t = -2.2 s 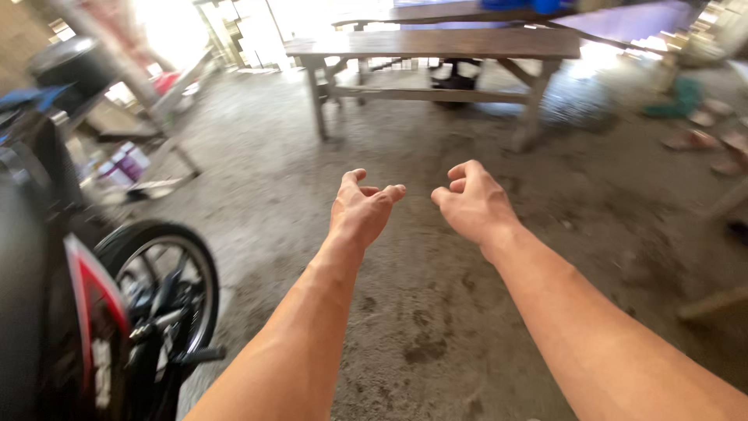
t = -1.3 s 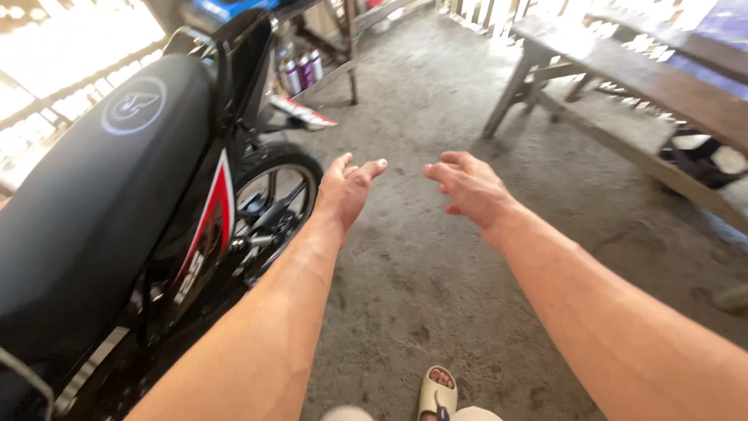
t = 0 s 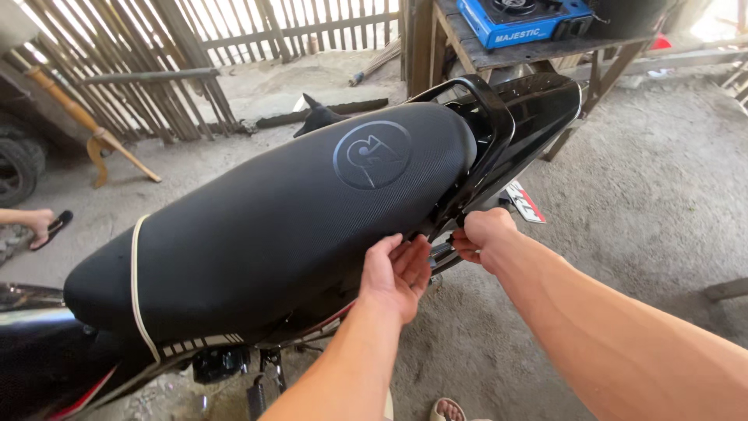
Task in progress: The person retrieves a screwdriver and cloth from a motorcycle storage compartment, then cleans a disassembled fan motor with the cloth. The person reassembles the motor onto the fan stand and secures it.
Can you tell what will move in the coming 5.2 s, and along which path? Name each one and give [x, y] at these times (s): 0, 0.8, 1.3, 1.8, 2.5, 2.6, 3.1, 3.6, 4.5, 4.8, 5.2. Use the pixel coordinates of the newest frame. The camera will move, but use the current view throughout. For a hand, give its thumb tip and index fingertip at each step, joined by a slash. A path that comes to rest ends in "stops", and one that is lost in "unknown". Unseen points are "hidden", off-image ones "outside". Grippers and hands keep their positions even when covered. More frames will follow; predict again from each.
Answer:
black motorcycle seat with white underside: [278, 222] outside outside stops
purple and yellow spray can: hidden [172, 239] [172, 239] [203, 208] [220, 126] [227, 112] [212, 131] [190, 134] [172, 129] [178, 131] [177, 141]
left hand: [396, 236]/[411, 238] [110, 208]/[107, 180] [50, 252]/[67, 241] [145, 240]/[167, 236] [136, 208]/[154, 203] [138, 205]/[155, 201] [182, 183]/[188, 186] [156, 172]/[172, 171] [240, 213]/[230, 201] [241, 216]/[227, 200] [249, 214]/[228, 202]
right hand: [468, 221]/[458, 225] [259, 207]/[266, 207] [216, 234]/[220, 230] [194, 178]/[246, 159] [233, 93]/[260, 84] [247, 81]/[276, 71] [231, 101]/[258, 86] [210, 100]/[239, 79] [212, 94]/[240, 71] [224, 98]/[252, 86] [239, 107]/[255, 83]

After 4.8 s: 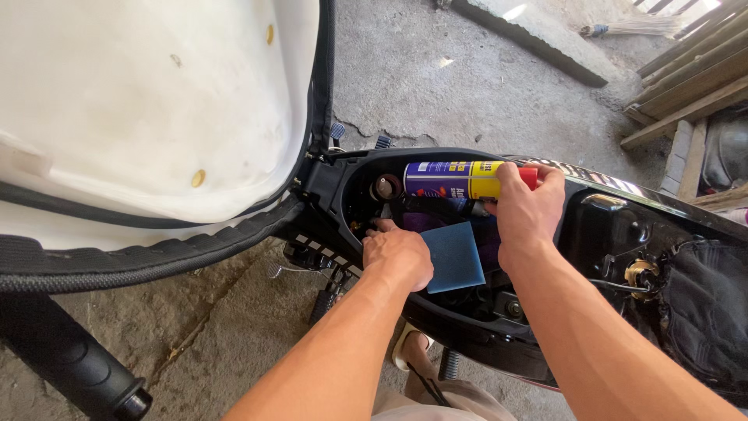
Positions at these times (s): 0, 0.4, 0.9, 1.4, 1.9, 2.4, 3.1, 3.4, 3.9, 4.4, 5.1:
purple and yellow spray can: [465, 180] [458, 188] [433, 203] stops
left hand: [412, 269]/[393, 241] [420, 271]/[392, 243] [417, 277]/[405, 239] [431, 255]/[422, 223] [421, 264]/[417, 228] [426, 261]/[420, 232] [418, 266]/[414, 230] [433, 280]/[431, 278] [441, 287]/[425, 281] [433, 293]/[414, 274] [432, 294]/[420, 277]
right hand: [503, 168]/[523, 167] [505, 180]/[536, 169] [392, 233]/[382, 229] [375, 229]/[381, 233] [373, 255]/[368, 250] [368, 241]/[377, 246] [366, 246]/[372, 246] [381, 244]/[383, 244] [399, 255]/[402, 259] [389, 252]/[392, 254] [387, 244]/[388, 247]

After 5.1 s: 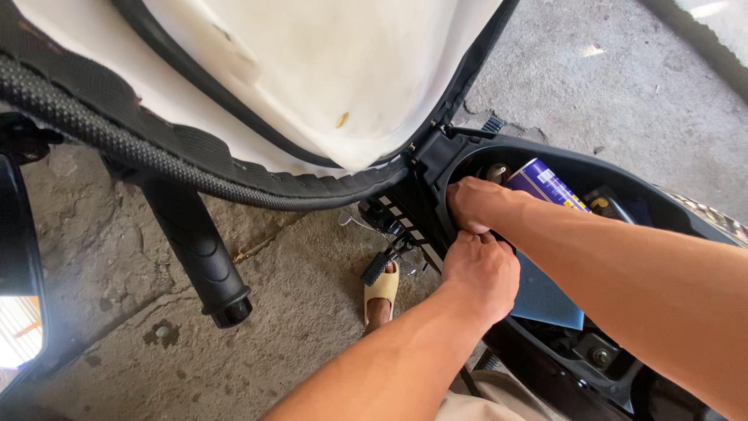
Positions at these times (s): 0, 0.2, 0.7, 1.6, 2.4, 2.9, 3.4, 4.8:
left hand: [499, 277]/[490, 256] [496, 277]/[494, 261] [498, 274]/[486, 253] [500, 262]/[488, 246] [500, 262]/[482, 241] [505, 281]/[492, 237] [513, 273]/[505, 254] [463, 212]/[459, 205]
right hand: [462, 211]/[462, 214] [458, 202]/[457, 206] [458, 206]/[459, 208] [464, 209]/[460, 206] [455, 211]/[460, 205] [460, 208]/[462, 206] [513, 208]/[474, 183] [507, 195]/[480, 176]

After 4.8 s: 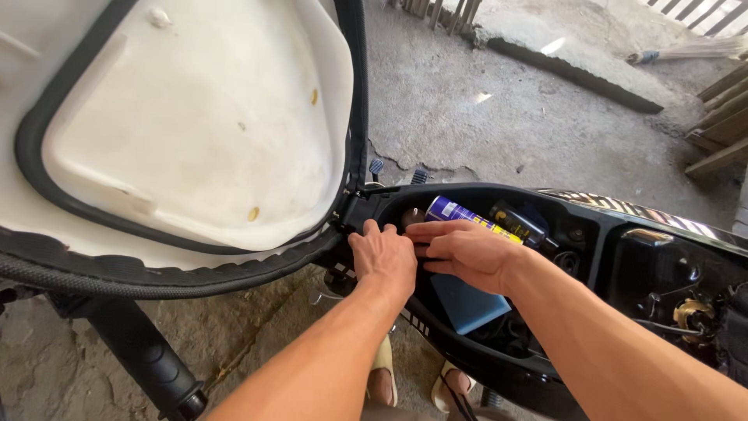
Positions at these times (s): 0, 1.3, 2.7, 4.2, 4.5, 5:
left hand: [399, 269]/[396, 262] [407, 265]/[404, 269] [398, 244]/[389, 236] [378, 241]/[374, 237] [382, 245]/[372, 232] [377, 236]/[370, 225]
right hand: [429, 249]/[405, 232] [406, 230]/[421, 222] [401, 215]/[408, 214] [399, 220]/[398, 228] [391, 219]/[392, 229] [399, 240]/[396, 236]

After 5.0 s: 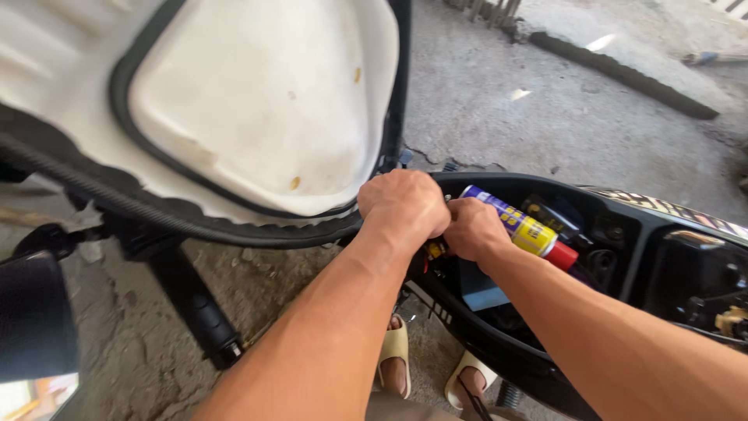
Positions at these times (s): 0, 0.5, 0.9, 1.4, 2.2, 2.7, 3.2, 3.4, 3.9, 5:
black-handled screwdriver: hidden [445, 184] [509, 179] [542, 183] [315, 393] outside [383, 283] [407, 241] [465, 192] [469, 240]
purple cloth: [588, 277] [588, 277] [588, 277] [588, 277] [588, 277] [588, 277] [588, 277] [588, 277] [569, 163] outside
left hand: [423, 221]/[418, 209] [430, 197]/[418, 197] [311, 122]/[414, 89] [219, 113]/[349, 80] [256, 419]/[260, 379] outside [370, 235]/[373, 241] [407, 199]/[412, 203] [461, 153]/[452, 146] [446, 186]/[466, 171]
right hand: [446, 227]/[443, 223] [437, 217]/[448, 175] [485, 171]/[481, 171] [501, 166]/[479, 179] [320, 357]/[298, 372] outside [388, 219]/[379, 228] [445, 170]/[436, 167] [488, 176]/[477, 170] [555, 102]/[515, 89]

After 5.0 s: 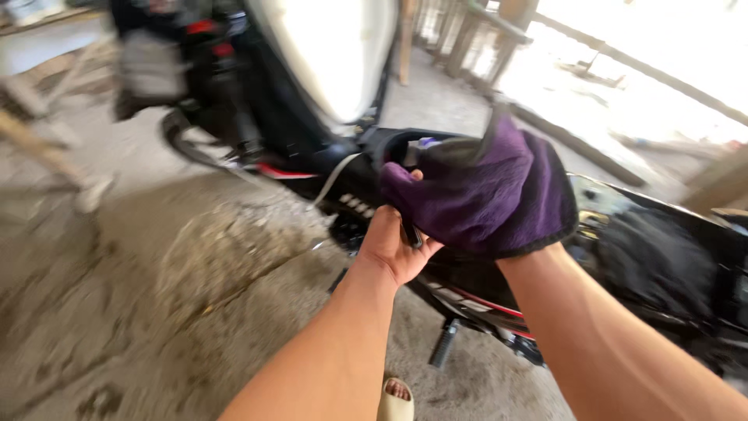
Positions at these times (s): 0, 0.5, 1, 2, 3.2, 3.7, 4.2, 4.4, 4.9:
black-handled screwdriver: [410, 230] outside outside hidden hidden hidden hidden hidden hidden
purple cloth: [491, 193] [159, 360] hidden hidden hidden hidden hidden hidden hidden
left hand: [414, 190]/[435, 181] [88, 397]/[100, 379] unknown
right hand: [489, 127]/[456, 114] [209, 293]/[167, 308] outside unknown

